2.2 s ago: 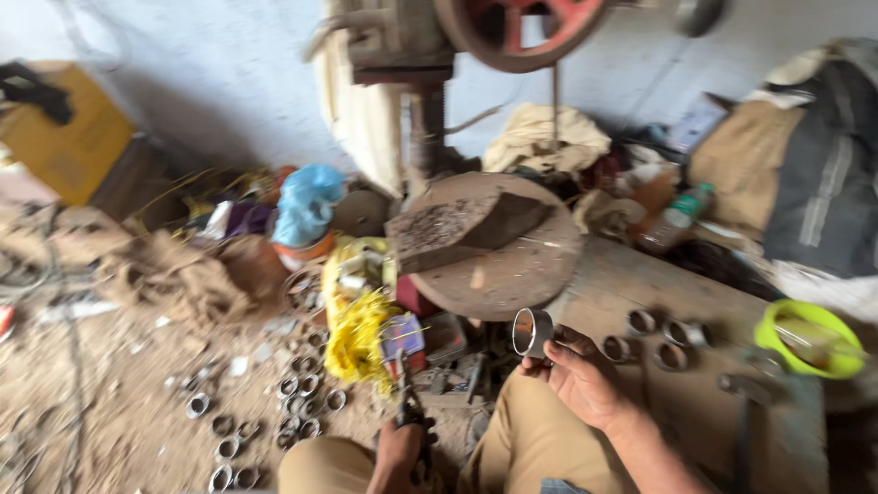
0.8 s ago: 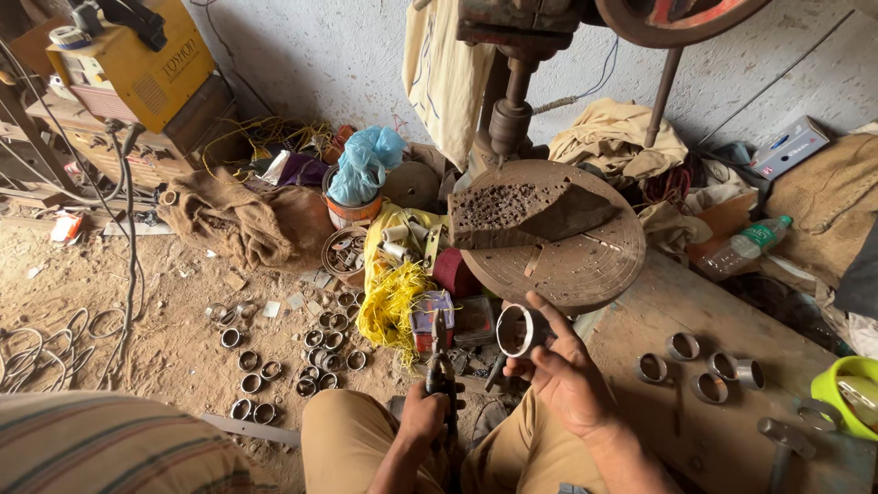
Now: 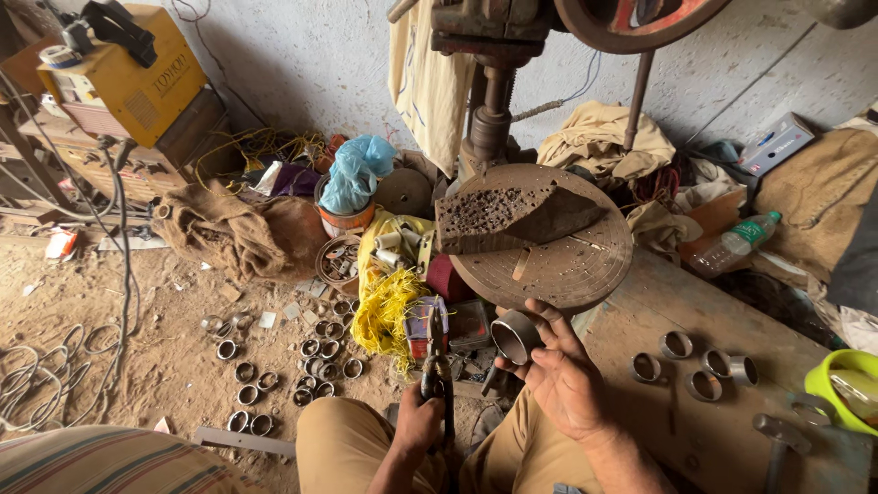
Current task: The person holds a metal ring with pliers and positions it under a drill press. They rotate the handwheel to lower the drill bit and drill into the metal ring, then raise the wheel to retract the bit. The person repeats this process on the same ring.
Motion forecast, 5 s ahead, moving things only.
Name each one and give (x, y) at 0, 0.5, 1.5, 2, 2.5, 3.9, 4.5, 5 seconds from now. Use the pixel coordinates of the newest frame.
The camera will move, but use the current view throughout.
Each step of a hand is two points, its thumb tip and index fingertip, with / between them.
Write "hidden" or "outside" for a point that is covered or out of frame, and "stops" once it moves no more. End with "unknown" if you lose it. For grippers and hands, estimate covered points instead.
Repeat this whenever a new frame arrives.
metal ring: (514, 338) (530, 321) (510, 336) (501, 339) (492, 333) (484, 327) stops
locking pliers: (434, 370) (463, 373) (479, 382) (472, 382) (467, 373) stops
left hand: (439, 403)/(444, 396) (453, 437)/(464, 386) (463, 449)/(485, 392) (464, 448)/(479, 393) (474, 417)/(464, 382) (471, 421)/(465, 386) (472, 425)/(474, 395) (474, 426)/(475, 396)
right hand: (541, 353)/(530, 304) (550, 336)/(541, 308) (538, 337)/(515, 296) (528, 342)/(509, 296) (526, 326)/(504, 293) (508, 342)/(509, 308) (508, 344)/(504, 318) (505, 348)/(504, 324)

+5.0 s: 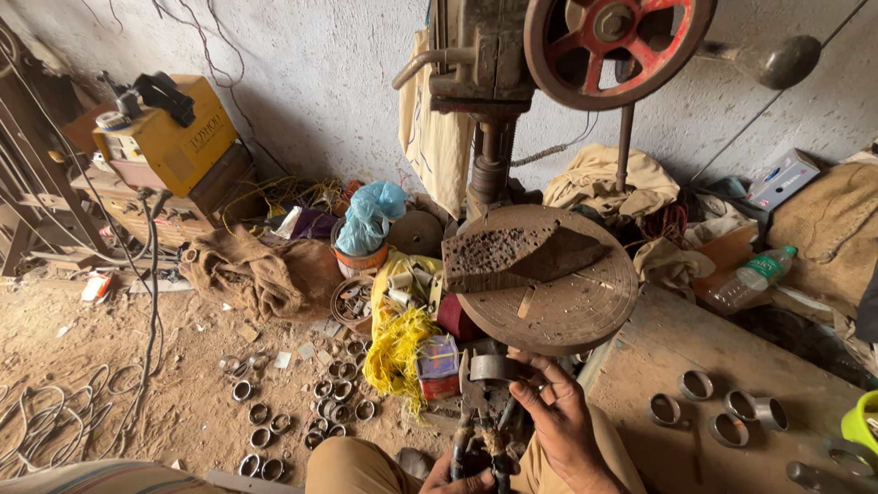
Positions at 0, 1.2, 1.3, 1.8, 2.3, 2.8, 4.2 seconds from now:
metal ring: (494, 368) (489, 375) (484, 378) (477, 373) (474, 372) (472, 371) (467, 368)
locking pliers: (477, 417) (470, 420) (467, 423) (462, 422) (461, 420) stops
left hand: (487, 471)/(488, 439) (482, 471)/(495, 440) (482, 461)/(494, 446) (475, 453)/(479, 439) (473, 448)/(478, 434) stops
right hand: (514, 387)/(513, 363) (508, 403)/(514, 367) (499, 416)/(504, 382) (505, 410)/(509, 381) stops

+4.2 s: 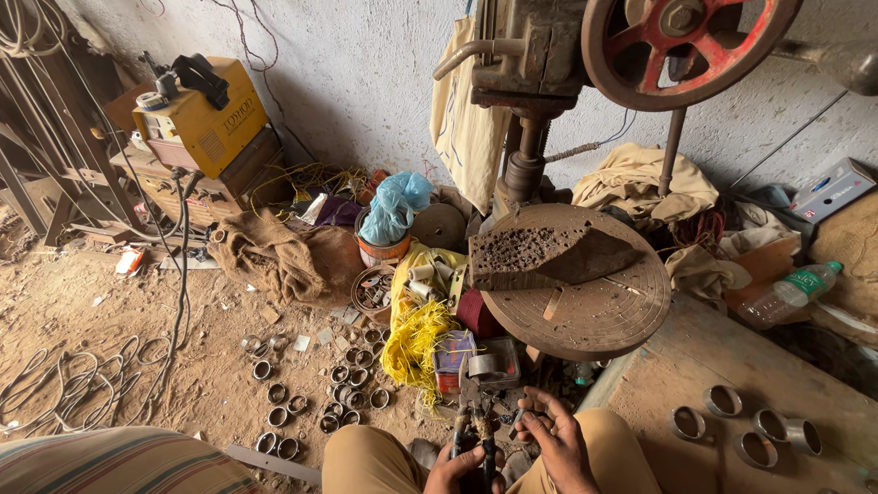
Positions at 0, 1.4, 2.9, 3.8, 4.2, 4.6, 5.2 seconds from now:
right hand: (525, 410)/(525, 386) (522, 408)/(521, 384) (522, 409)/(520, 386) (523, 406)/(522, 382) (524, 408)/(523, 383) (524, 406)/(521, 383) (516, 445)/(508, 392)

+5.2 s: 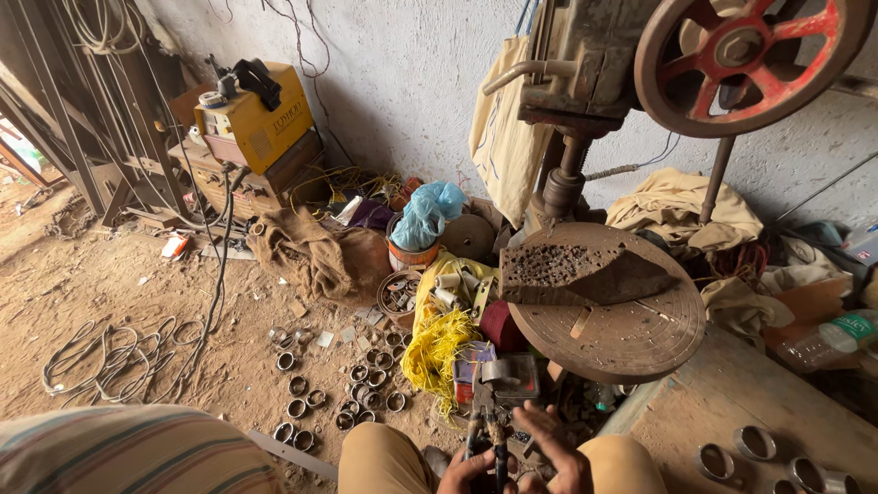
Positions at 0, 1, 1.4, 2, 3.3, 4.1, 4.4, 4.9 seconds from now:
metal ring: (498, 370) (496, 373) (498, 374) (499, 371) (536, 260) stops
locking pliers: (486, 416) (486, 420) (486, 417) (486, 417) (518, 303) (519, 295) stops
drill press feed lever with knob: (859, 86) (859, 86) (859, 86) (859, 86) outside outside outside outside
left hand: (496, 455)/(499, 438) (493, 444)/(497, 433) (496, 445)/(499, 434) (496, 447)/(501, 438) (527, 318)/(536, 333) (522, 308)/(530, 314) stops
right hand: (532, 461)/(526, 408) (526, 468)/(529, 398) (529, 461)/(536, 394) (612, 419)/(623, 350) outside/(862, 115) outside outside outside

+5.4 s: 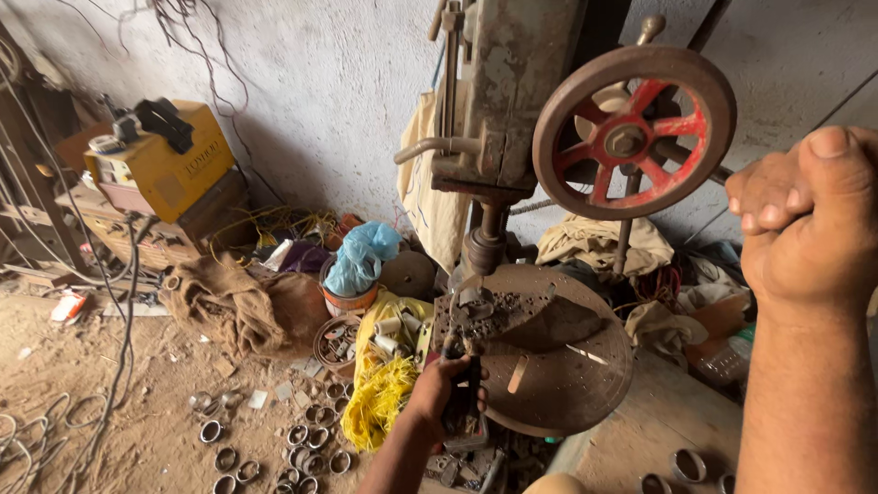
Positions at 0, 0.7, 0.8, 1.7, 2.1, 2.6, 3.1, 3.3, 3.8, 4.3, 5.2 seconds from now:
drill press feed lever with knob: (775, 199) (771, 230) (782, 205) (706, 279) (712, 281) (781, 242) (829, 171) (848, 143) (822, 178) (808, 175) (768, 260)
right hand: (825, 147)/(808, 215) (797, 200)/(791, 256) (805, 168)/(803, 221) (735, 271)/(708, 313) (712, 227)/(712, 235) (853, 172)/(818, 205) outside/(849, 138) outside/(875, 86) (832, 65)/(823, 95) (861, 73)/(799, 136) (817, 189)/(866, 141)

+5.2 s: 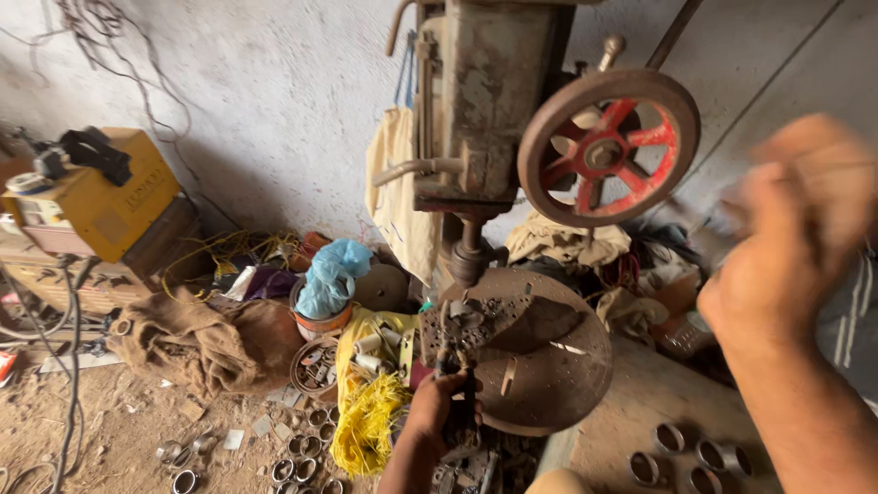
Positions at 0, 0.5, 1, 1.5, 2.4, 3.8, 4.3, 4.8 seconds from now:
drill press feed lever with knob: (720, 244) (743, 189) (711, 234) (666, 267) (726, 194) (722, 229) (714, 237) (700, 233)
right hand: (763, 182)/(799, 138) (735, 102)/(727, 111) (754, 165)/(731, 178) (657, 251)/(652, 197) (701, 138)/(699, 86) (691, 164)/(672, 177) (676, 170)/(653, 178) (733, 169)/(744, 136)

